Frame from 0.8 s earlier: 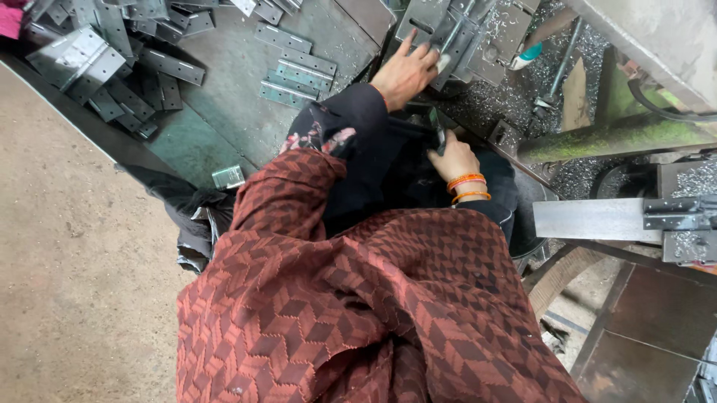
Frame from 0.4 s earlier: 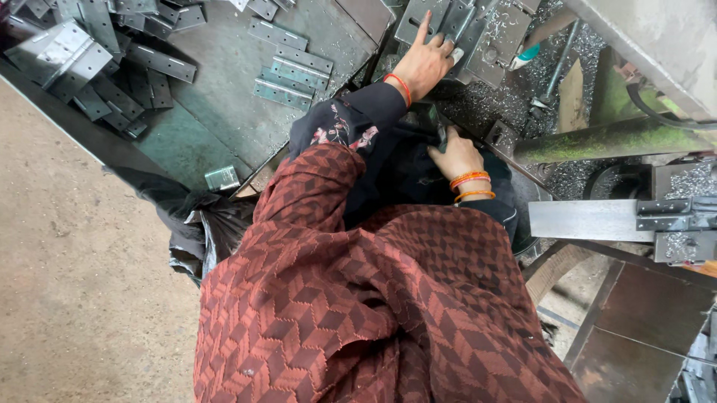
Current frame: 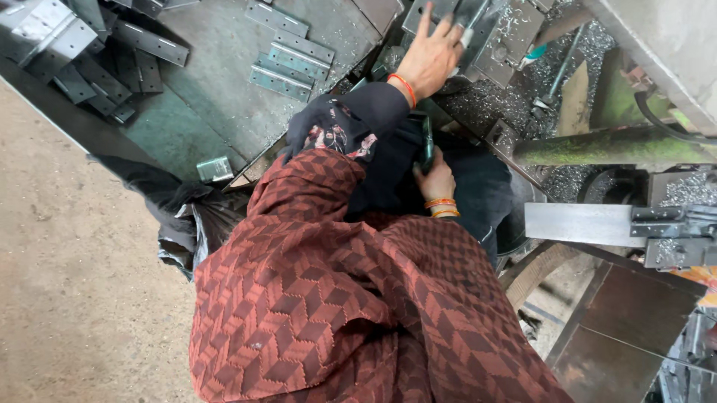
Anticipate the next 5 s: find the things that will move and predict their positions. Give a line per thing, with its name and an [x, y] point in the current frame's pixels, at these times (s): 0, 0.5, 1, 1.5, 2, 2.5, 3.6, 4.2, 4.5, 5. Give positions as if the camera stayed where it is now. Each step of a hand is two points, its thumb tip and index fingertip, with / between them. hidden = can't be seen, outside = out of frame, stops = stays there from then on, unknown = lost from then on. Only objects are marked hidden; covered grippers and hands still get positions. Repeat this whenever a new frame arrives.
dark metal crank lever: [426, 123] [427, 118] [434, 115] [424, 125] [431, 115] [429, 120] [434, 110] [434, 110] [434, 110] [428, 119]
steel hinge plate with holes: [473, 18] [466, 19] [474, 17] [476, 17] [478, 4] [483, 7] [466, 28] [477, 49] [463, 30] [473, 30]
left hand: [450, 58]/[461, 40] [448, 49]/[447, 40] [456, 45]/[456, 37] [460, 42]/[464, 28] [460, 28]/[459, 20] [460, 28]/[462, 16] [445, 47]/[454, 28] [433, 26]/outside [442, 82]/[445, 47] [440, 60]/[444, 53]
right hand: [415, 166]/[435, 146] [418, 161]/[439, 138] [429, 155]/[446, 134] [414, 165]/[434, 147] [423, 158]/[444, 136] [416, 162]/[437, 141] [448, 127]/[464, 109] [490, 89]/[501, 77] [451, 96]/[456, 65] [420, 164]/[441, 143]

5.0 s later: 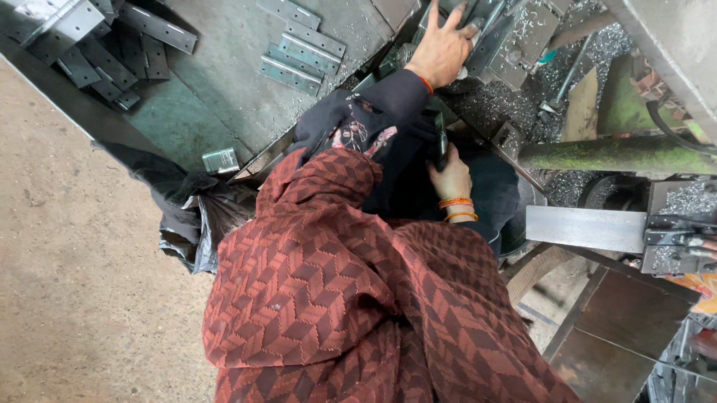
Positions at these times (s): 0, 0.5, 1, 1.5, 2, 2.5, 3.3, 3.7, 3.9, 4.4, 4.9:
dark metal crank lever: [438, 116] [448, 111] [439, 117] [431, 121] [443, 111] [444, 110] [447, 113] [432, 121] [439, 118] [432, 101] [426, 102]
steel hinge plate with holes: [488, 27] [490, 34] [483, 26] [468, 17] [477, 5] [480, 14] [477, 18] [476, 14] [459, 20] [426, 32] [426, 32]
left hand: [454, 57]/[458, 50] [454, 58]/[465, 40] [466, 57]/[464, 43] [468, 38]/[467, 29] [472, 33]/[473, 26] [463, 34]/[468, 22] [472, 42]/[474, 28] [479, 31]/[476, 18] [468, 30]/[465, 15] [288, 67]/[287, 48] [316, 50]/[328, 28]
right hand: [428, 162]/[450, 141] [444, 151]/[464, 130] [426, 161]/[448, 140] [422, 158]/[443, 139] [437, 150]/[457, 129] [436, 148]/[455, 127] [441, 151]/[461, 129] [423, 162]/[444, 141] [426, 162]/[446, 140] [436, 147]/[454, 129] [433, 153]/[452, 130]

